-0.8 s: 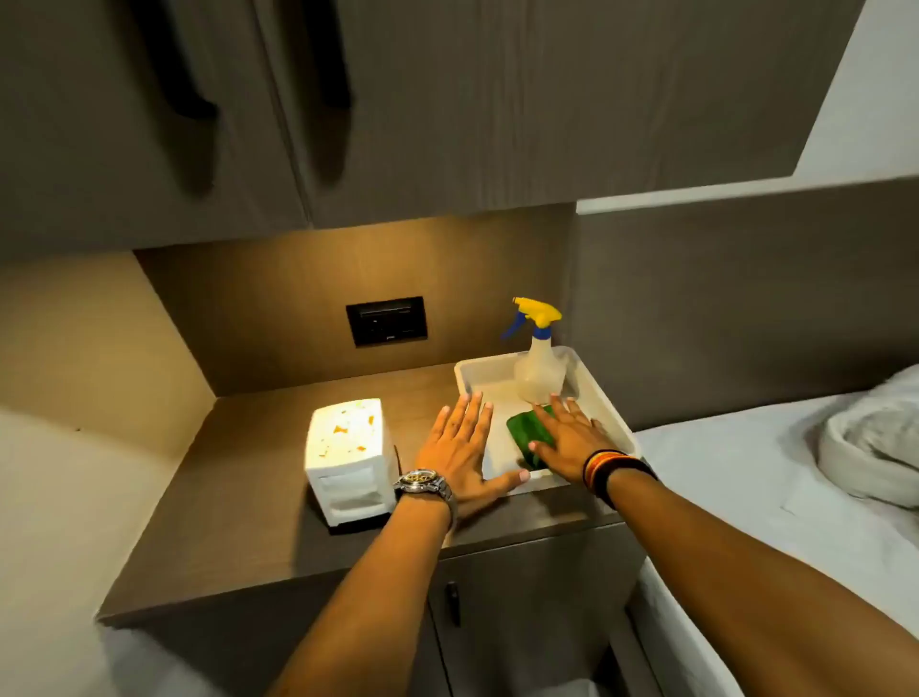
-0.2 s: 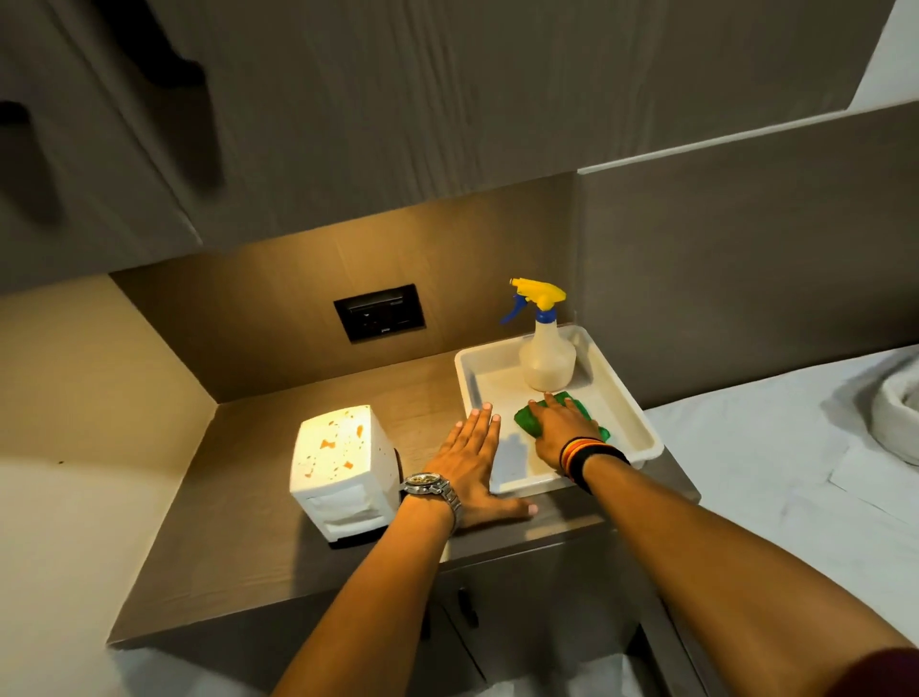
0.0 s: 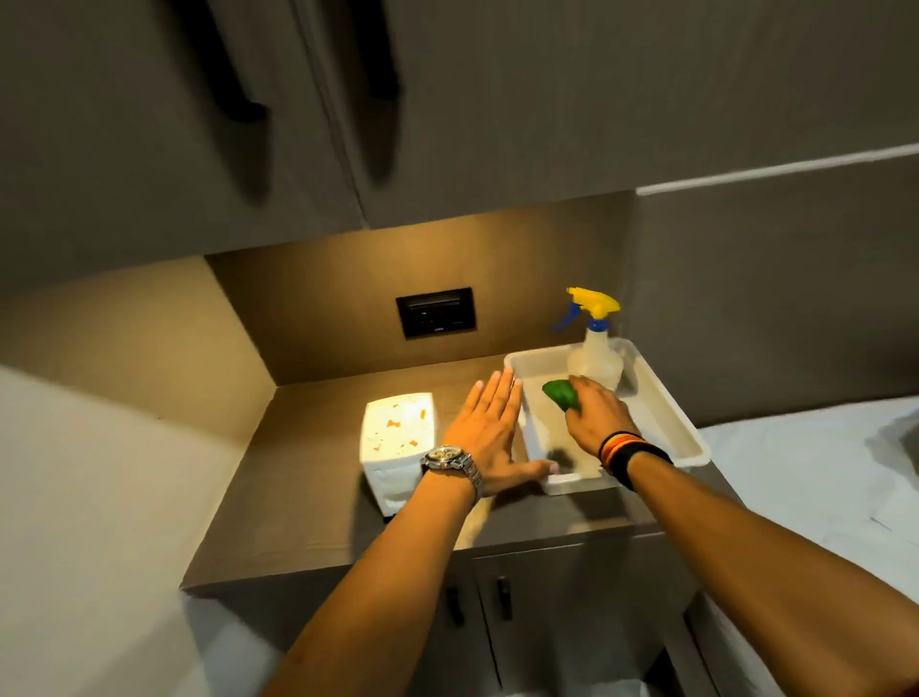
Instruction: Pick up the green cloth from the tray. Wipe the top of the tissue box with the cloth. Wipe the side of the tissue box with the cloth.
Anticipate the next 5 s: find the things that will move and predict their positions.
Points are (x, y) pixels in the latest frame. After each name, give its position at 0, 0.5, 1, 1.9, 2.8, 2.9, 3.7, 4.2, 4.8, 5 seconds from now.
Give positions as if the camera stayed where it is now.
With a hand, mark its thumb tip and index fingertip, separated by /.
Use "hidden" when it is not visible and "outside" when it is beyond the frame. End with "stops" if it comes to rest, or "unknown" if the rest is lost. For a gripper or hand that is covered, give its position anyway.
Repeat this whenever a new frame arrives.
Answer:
green cloth: (563, 394) (373, 414) (393, 436) (392, 408) (418, 418) (411, 406) (489, 453) (439, 469) (445, 412) (442, 458)
left hand: (556, 461)/(518, 373) (393, 488)/(329, 402) (435, 470)/(357, 423) (456, 460)/(369, 425) (459, 467)/(370, 426) (457, 465)/(368, 427) (405, 470)/(364, 395) (423, 414)/(424, 390) stops
right hand: (576, 409)/(570, 382) (400, 439)/(379, 382) (421, 457)/(385, 416) (385, 437)/(374, 404) (440, 431)/(417, 407) (425, 414)/(407, 394) (507, 429)/(496, 406) (413, 482)/(456, 436) (446, 436)/(451, 390) (439, 496)/(451, 434)

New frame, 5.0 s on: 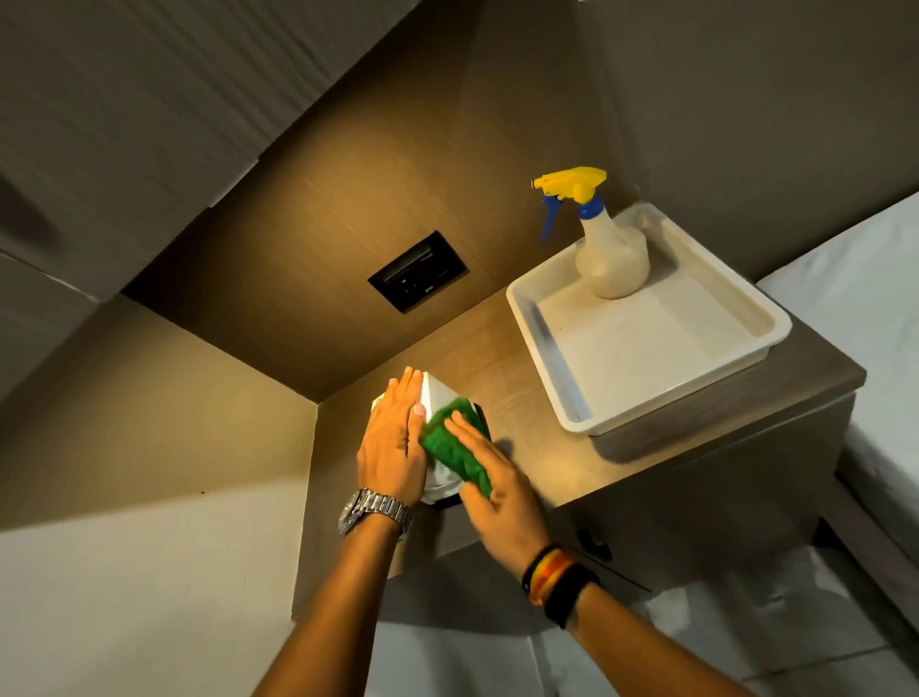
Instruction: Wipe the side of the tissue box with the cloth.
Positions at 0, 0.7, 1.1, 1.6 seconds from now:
green cloth: (457, 444) (457, 433) (465, 437) (464, 464)
right hand: (467, 484)/(453, 418) (465, 473)/(458, 407) (472, 483)/(473, 408) (483, 509)/(456, 436)

